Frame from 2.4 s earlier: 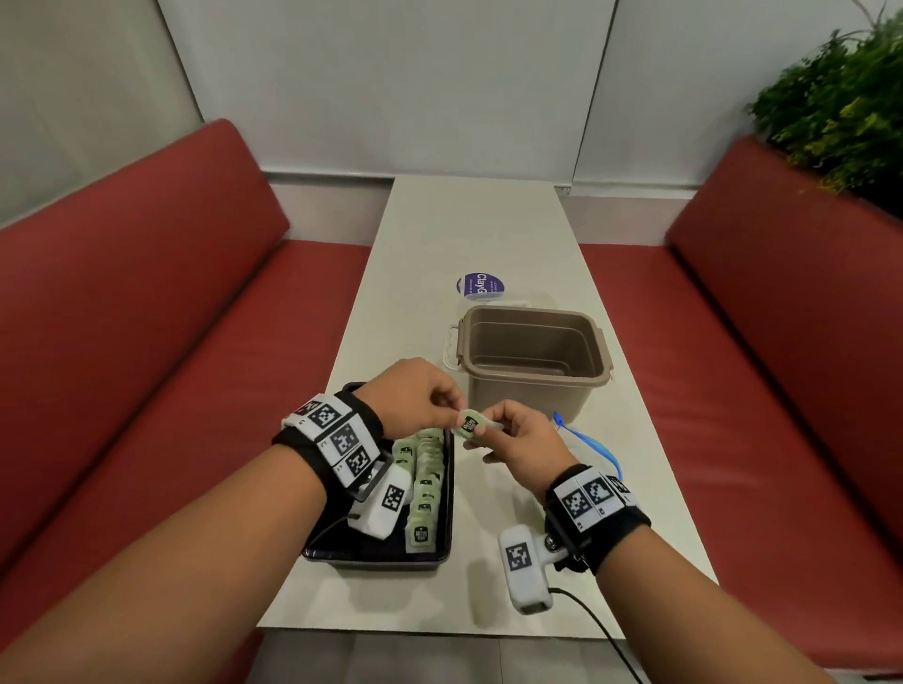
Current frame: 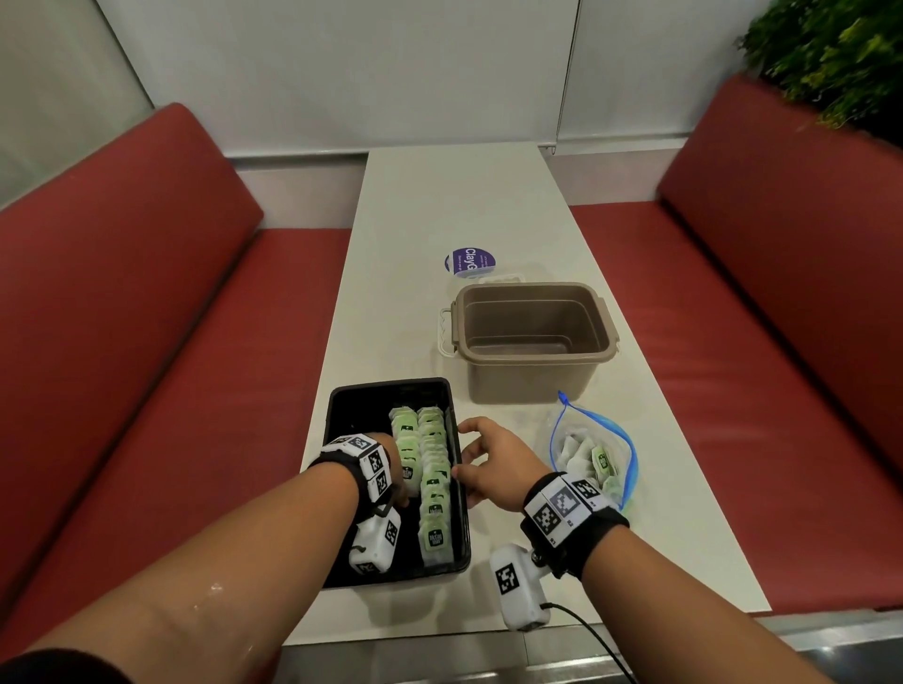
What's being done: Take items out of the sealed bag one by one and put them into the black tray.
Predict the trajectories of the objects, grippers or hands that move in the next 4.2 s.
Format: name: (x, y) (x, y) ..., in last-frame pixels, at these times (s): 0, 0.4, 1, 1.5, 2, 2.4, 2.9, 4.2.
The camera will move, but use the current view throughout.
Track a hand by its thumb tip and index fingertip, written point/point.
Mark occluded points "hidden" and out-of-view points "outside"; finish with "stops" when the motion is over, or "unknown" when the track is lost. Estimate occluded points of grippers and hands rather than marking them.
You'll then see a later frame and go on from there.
clear zip bag with blue seal: (593, 456) (593, 456) (635, 494) (647, 488) (641, 489) (619, 496) (601, 463) (601, 463)
small green-tagged packet: hidden hidden hidden hidden hidden hidden (431, 445) (403, 489)
small green-tagged packet: hidden hidden hidden hidden (582, 466) (578, 450) (517, 445) (454, 449)
right hand: (456, 471)/(456, 433) (458, 463)/(459, 430) (600, 443)/(582, 438) (625, 471)/(610, 458) (612, 462)/(606, 462) (595, 446)/(599, 444) (525, 441)/(540, 449) (461, 444)/(462, 449)

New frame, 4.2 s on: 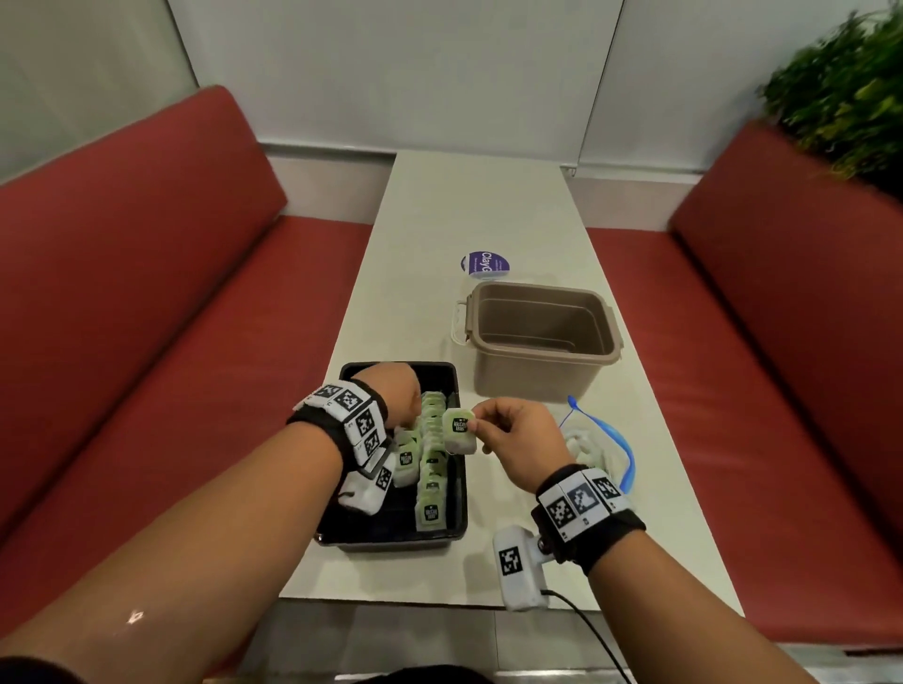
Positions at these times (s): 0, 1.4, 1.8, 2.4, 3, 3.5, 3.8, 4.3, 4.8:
clear zip bag with blue seal: (593, 448) (593, 448) (593, 448) (601, 488) (608, 480) (626, 481) (638, 484) (603, 437) (603, 437)
small green-tagged packet: (459, 430) (402, 473) stops
small green-tagged packet: hidden hidden hidden hidden hidden hidden (617, 492) (613, 476) (599, 468)
small green-tagged packet: hidden hidden hidden hidden (582, 491) (589, 479) (608, 461) (603, 443) (615, 442)
right hand: (468, 422)/(469, 425) (464, 460)/(456, 436) (480, 447)/(462, 418) (603, 472)/(604, 459) (614, 506)/(602, 475) (619, 473)/(615, 473) (636, 457)/(640, 462) (628, 439)/(636, 446) (636, 440)/(640, 438)

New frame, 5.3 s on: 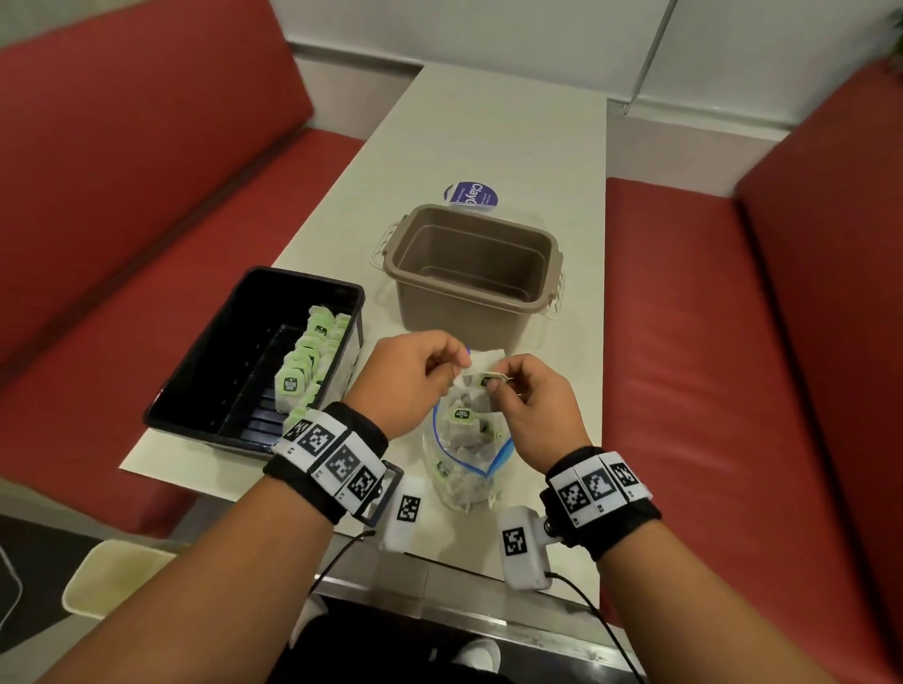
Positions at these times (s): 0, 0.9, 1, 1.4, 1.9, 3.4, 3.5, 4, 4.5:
small green-tagged packet: (463, 417) (270, 362) (273, 375) (277, 393) (277, 393) hidden hidden hidden hidden
small green-tagged packet: (488, 381) (349, 348) (348, 349) (346, 353) (335, 352) (279, 406) stops
left hand: (451, 367)/(468, 366) (259, 350)/(265, 350) (260, 362)/(265, 357) (272, 377)/(271, 362) (284, 366)/(285, 348) (282, 397)/(287, 372) (292, 406)/(300, 379) (372, 347)/(343, 338) (473, 434)/(476, 411)
right hand: (493, 381)/(491, 379) (340, 336)/(335, 336) (337, 336)/(332, 336) (335, 339)/(331, 337) (319, 331)/(326, 340) (324, 374)/(334, 342) (323, 372)/(334, 342) (429, 357)/(428, 343) (494, 435)/(524, 424)

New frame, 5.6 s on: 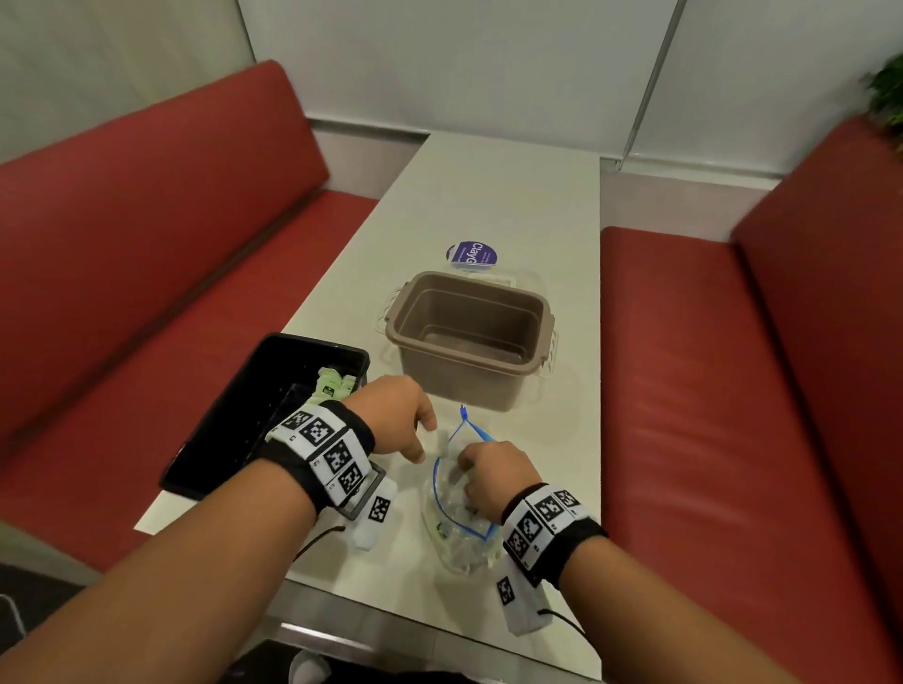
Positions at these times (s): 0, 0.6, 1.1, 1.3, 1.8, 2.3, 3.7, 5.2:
clear zip bag with blue seal: (460, 508) (438, 499) (424, 462) (424, 462) (424, 462) (424, 462) (424, 462) (455, 494)
small green-tagged packet: hidden (355, 379) (261, 458) (267, 473) (262, 479) (277, 476) hidden hidden
small green-tagged packet: hidden hidden (378, 423) (367, 427) (329, 436) (328, 438) (254, 486) (272, 488)
left hand: (423, 458)/(431, 426) (356, 373)/(343, 381) (261, 454)/(269, 440) (270, 458)/(284, 447) (258, 465)/(276, 460) (290, 464)/(297, 441) (256, 470)/(269, 466) (419, 420)/(423, 425)
right hand: (480, 481)/(459, 471) (460, 435)/(448, 443) (381, 416)/(375, 414) (340, 437)/(373, 425) (329, 432)/(331, 442) (328, 437)/(331, 443) (323, 439)/(327, 417) (476, 480)/(496, 466)

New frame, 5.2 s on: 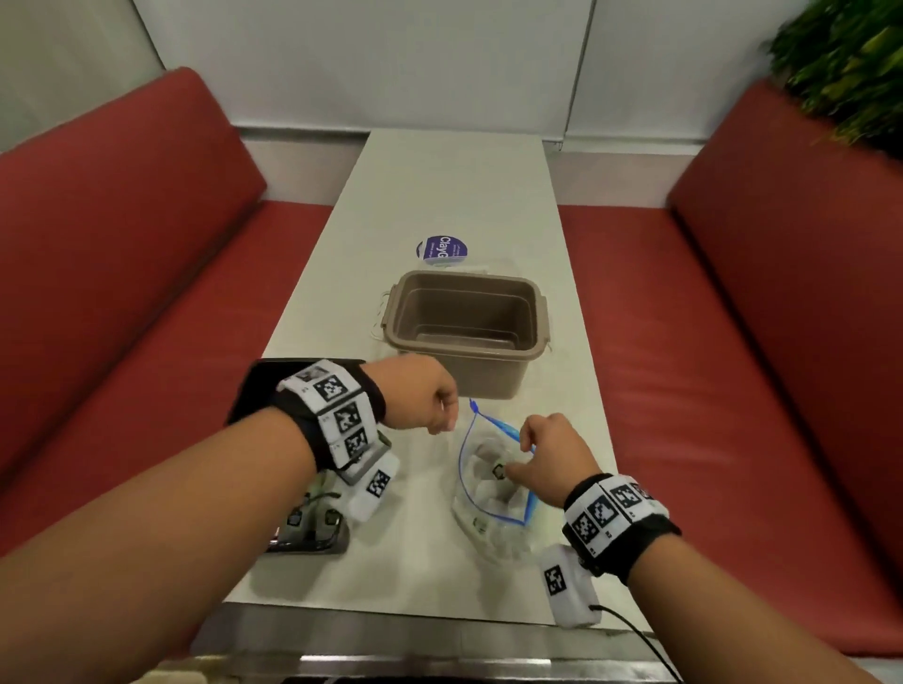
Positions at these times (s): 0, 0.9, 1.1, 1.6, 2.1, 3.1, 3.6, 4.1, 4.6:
clear zip bag with blue seal: (494, 487) (517, 496) (524, 497) (528, 501) (527, 483) (485, 464) stops
small green-tagged packet: hidden (508, 449) (508, 456) (522, 461) (556, 464) (459, 429) (355, 402) (290, 385) (286, 396)
left hand: (445, 421)/(450, 425) (505, 448)/(503, 447) (514, 440)/(511, 441) (534, 444)/(537, 444) (526, 468)/(511, 491) (440, 421)/(446, 413) (320, 396)/(322, 394) (251, 374)/(259, 376) (237, 399)/(238, 380)
right hand: (507, 469)/(525, 452) (529, 485)/(522, 444) (520, 471)/(502, 425) (530, 456)/(516, 446) (565, 464)/(563, 469) (428, 434)/(428, 436) (324, 408)/(325, 405) (259, 389)/(263, 392) (278, 403)/(272, 404)

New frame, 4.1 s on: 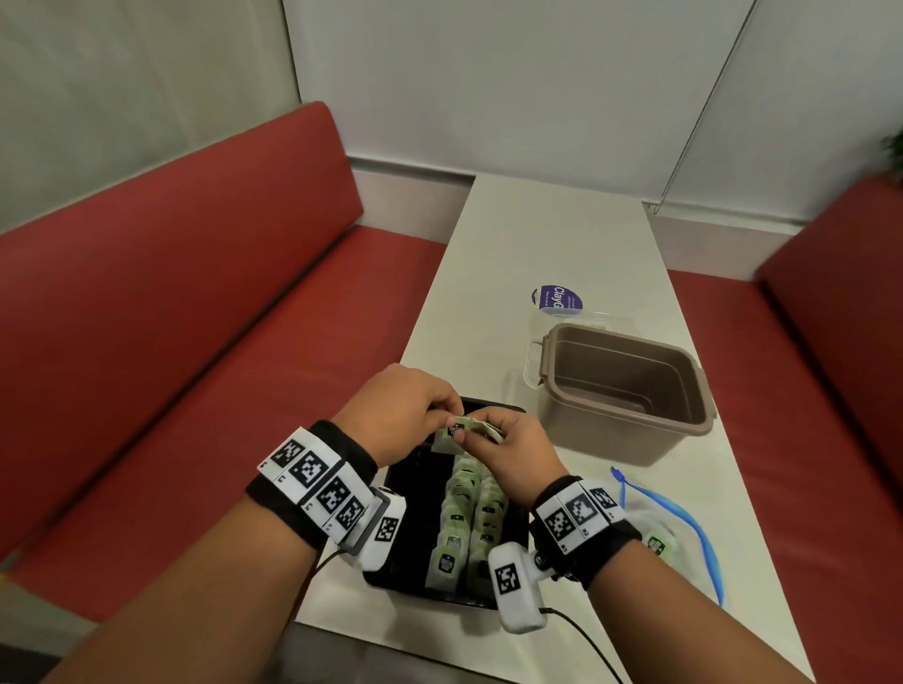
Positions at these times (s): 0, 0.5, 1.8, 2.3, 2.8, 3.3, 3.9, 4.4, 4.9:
clear zip bag with blue seal: (670, 543) (670, 543) (670, 543) (670, 543) (670, 543) (670, 543) (670, 543) (681, 576) (685, 570)
small green-tagged packet: (473, 427) (439, 432) hidden hidden hidden (431, 431) stops
small green-tagged packet: (447, 437) hidden (425, 429) (437, 423) (437, 440) stops
left hand: (455, 414)/(460, 417) (408, 431)/(406, 411) (438, 389)/(426, 400) (411, 405)/(405, 403) (404, 441)/(375, 456) (403, 440)/(375, 454) (633, 476)/(619, 474) (677, 584)/(657, 571) (670, 581)/(663, 585)
right hand: (453, 429)/(455, 432) (434, 439)/(435, 440) (450, 410)/(447, 418) (450, 425)/(449, 426) (450, 435)/(450, 440) (467, 421)/(458, 415) (666, 491)/(659, 493) (695, 592)/(700, 579) (711, 580)/(721, 565)

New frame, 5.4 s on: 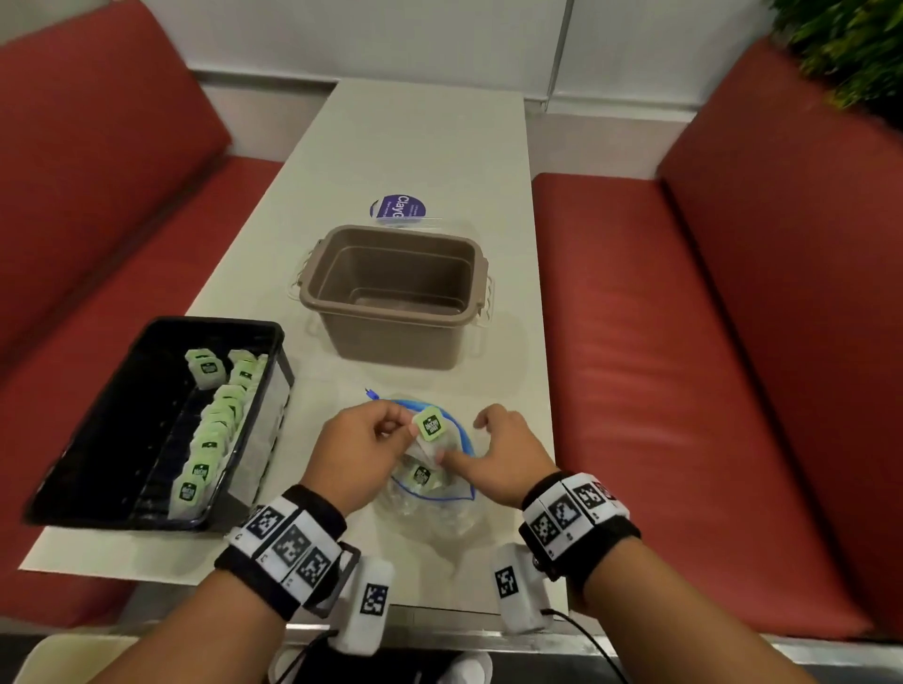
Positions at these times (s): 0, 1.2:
clear zip bag with blue seal: (430, 472) (388, 466)
small green-tagged packet: (432, 427) (375, 376)
small green-tagged packet: (422, 475) (322, 400)
left hand: (414, 427)/(415, 427) (317, 391)/(338, 387)
right hand: (441, 453)/(472, 428) (341, 383)/(332, 366)

